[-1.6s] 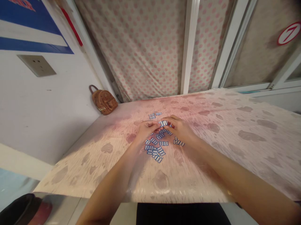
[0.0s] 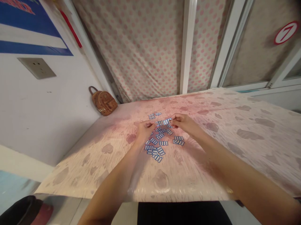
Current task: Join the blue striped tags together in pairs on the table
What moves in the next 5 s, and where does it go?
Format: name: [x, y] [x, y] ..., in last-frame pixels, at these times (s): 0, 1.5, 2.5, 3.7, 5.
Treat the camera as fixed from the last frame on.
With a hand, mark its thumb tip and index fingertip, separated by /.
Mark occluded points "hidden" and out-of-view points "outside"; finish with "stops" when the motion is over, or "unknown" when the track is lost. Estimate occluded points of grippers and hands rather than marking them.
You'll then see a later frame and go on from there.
blue striped tag: [174, 127] hidden [179, 125] [165, 126] hidden
left hand: [157, 124]/[157, 126] [162, 124]/[161, 126] [157, 124]/[157, 126] [161, 127]/[162, 128] [163, 125]/[162, 127]
right hand: [170, 122]/[171, 123] [166, 128]/[162, 118] [184, 124]/[183, 123] [168, 125]/[170, 128] [165, 128]/[159, 124]

